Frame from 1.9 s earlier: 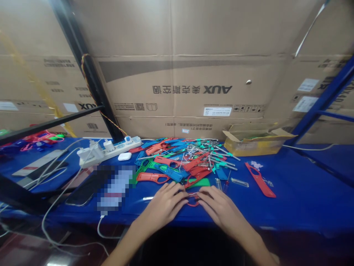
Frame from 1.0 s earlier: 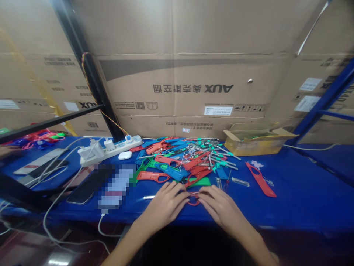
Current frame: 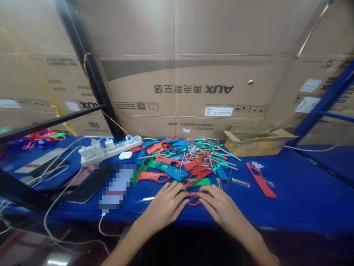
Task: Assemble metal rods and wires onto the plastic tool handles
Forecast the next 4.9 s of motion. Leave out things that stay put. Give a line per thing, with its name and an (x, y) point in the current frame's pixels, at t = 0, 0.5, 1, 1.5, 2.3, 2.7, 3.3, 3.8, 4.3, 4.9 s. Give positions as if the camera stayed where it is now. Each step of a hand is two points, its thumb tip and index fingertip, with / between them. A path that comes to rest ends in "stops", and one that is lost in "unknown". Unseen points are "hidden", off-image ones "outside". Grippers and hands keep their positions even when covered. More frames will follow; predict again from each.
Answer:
left hand: (187, 200)/(190, 197) (188, 199)/(189, 199) (188, 195)/(186, 199) (184, 193)/(185, 195) (186, 197)/(187, 197) (187, 198)/(188, 197) (188, 200)/(187, 199) (188, 200)/(188, 196) (187, 197)/(189, 189) (185, 195)/(189, 186)
right hand: (202, 200)/(195, 196) (201, 202)/(195, 197) (201, 203)/(198, 203) (200, 205)/(196, 201) (200, 205)/(195, 197) (200, 205)/(195, 197) (199, 206)/(193, 198) (201, 203)/(196, 198) (223, 170)/(218, 164) (210, 177)/(208, 181)

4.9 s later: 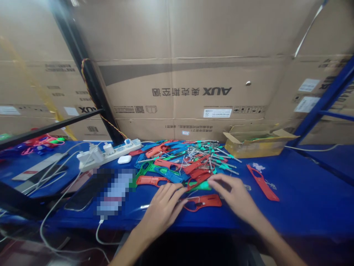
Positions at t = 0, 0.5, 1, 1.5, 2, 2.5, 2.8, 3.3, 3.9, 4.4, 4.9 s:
red plastic handle shell with metal rod: (198, 202) (199, 204) (199, 203) (200, 203) (200, 205) (200, 205) (199, 206) (198, 209) (193, 206) stops
small green plastic trigger: (204, 185) (192, 206) (193, 205) (194, 204) (195, 205) (195, 204) (194, 202) (195, 203) stops
left hand: (186, 200)/(189, 190) (184, 202)/(190, 202) (187, 203)/(188, 203) (189, 202)/(188, 204) (191, 201)/(189, 205) (191, 202)/(190, 204) (192, 203)/(192, 202) (190, 208)/(191, 198) (187, 210)/(190, 205) stops
right hand: (211, 180)/(208, 185) (200, 209)/(196, 205) (205, 208)/(200, 204) (204, 209)/(200, 207) (204, 209)/(200, 209) (204, 209)/(199, 206) (205, 208)/(193, 205) (203, 210)/(195, 202) (203, 206)/(198, 204) stops

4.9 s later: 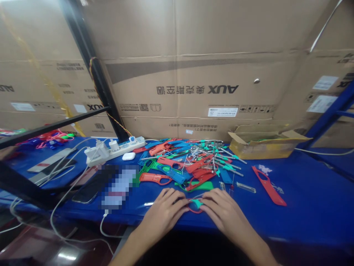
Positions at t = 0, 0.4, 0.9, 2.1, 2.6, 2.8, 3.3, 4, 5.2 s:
red plastic handle shell with metal rod: (193, 205) (193, 205) (193, 205) (198, 210) (197, 210) (197, 210) (198, 210) (197, 208) (207, 203)
left hand: (188, 209)/(191, 204) (188, 209)/(192, 203) (188, 210)/(192, 204) (195, 193)/(197, 195) (191, 195)/(191, 195) (194, 200)/(194, 200) (195, 205)/(196, 201) (201, 218)/(195, 200) (188, 189)/(189, 185)
right hand: (204, 206)/(199, 205) (204, 207)/(201, 204) (204, 206)/(199, 203) (202, 207)/(198, 205) (202, 207)/(197, 206) (202, 207)/(198, 206) (203, 207)/(199, 205) (204, 208)/(198, 204) (253, 183)/(249, 178)

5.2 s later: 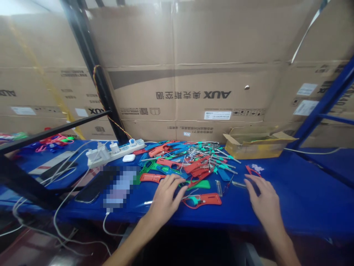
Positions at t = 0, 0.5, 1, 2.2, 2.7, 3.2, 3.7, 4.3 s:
clear plastic fuel tube: (240, 185) (237, 187) (185, 186) (188, 189) (188, 189) (191, 193) (192, 196) (190, 198)
left hand: (185, 187)/(187, 183) (222, 198)/(223, 186) (187, 194)/(188, 191) (190, 195)/(191, 190) (190, 195)/(191, 190) (192, 197)/(195, 192) (190, 199)/(196, 197) (189, 198)/(191, 201)
right hand: (245, 180)/(243, 176) (235, 186)/(236, 175) (274, 170)/(274, 175) (261, 163)/(261, 161) unknown

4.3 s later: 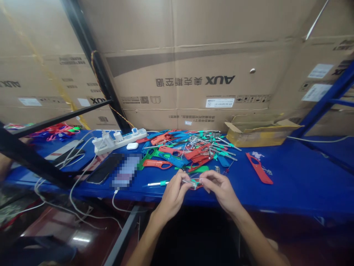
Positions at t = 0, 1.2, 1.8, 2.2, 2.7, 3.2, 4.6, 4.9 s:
red plastic handle shell with metal rod: (198, 185) (198, 185) (198, 185) (198, 185) (201, 184) (200, 185) (199, 177) (200, 177)
clear plastic fuel tube: (190, 181) (189, 183) (212, 169) (218, 176) (208, 183) stops
left hand: (189, 181)/(191, 183) (190, 181)/(192, 186) (199, 162)/(201, 162) (194, 170)/(191, 174) (195, 174)/(190, 178) (193, 176)/(192, 179) (195, 182)/(197, 186) (196, 182)/(197, 187)
right hand: (202, 180)/(201, 180) (198, 185)/(198, 189) (211, 173)/(208, 171) (212, 176)/(212, 175) (203, 187)/(206, 185) (202, 190)/(206, 187) (204, 188)/(203, 185) (204, 188)/(202, 185)

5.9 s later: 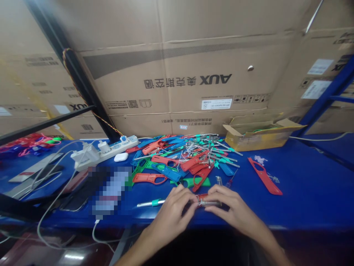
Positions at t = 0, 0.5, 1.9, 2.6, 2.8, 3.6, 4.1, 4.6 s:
red plastic handle shell with metal rod: (202, 197) (202, 197) (199, 202) (200, 200) (199, 200) (199, 205) stops
clear plastic fuel tube: (210, 203) (210, 203) (206, 194) (207, 193) (207, 194) (207, 199) stops
left hand: (196, 202)/(198, 208) (197, 203)/(199, 208) (194, 209)/(190, 196) (194, 209)/(191, 199) (194, 209)/(192, 199) (192, 216)/(189, 205) stops
right hand: (206, 209)/(203, 204) (206, 209)/(202, 205) (206, 197)/(202, 195) (208, 196)/(203, 194) (208, 196)/(203, 194) (207, 204)/(203, 203) (209, 203)/(202, 201) (210, 202)/(201, 200)

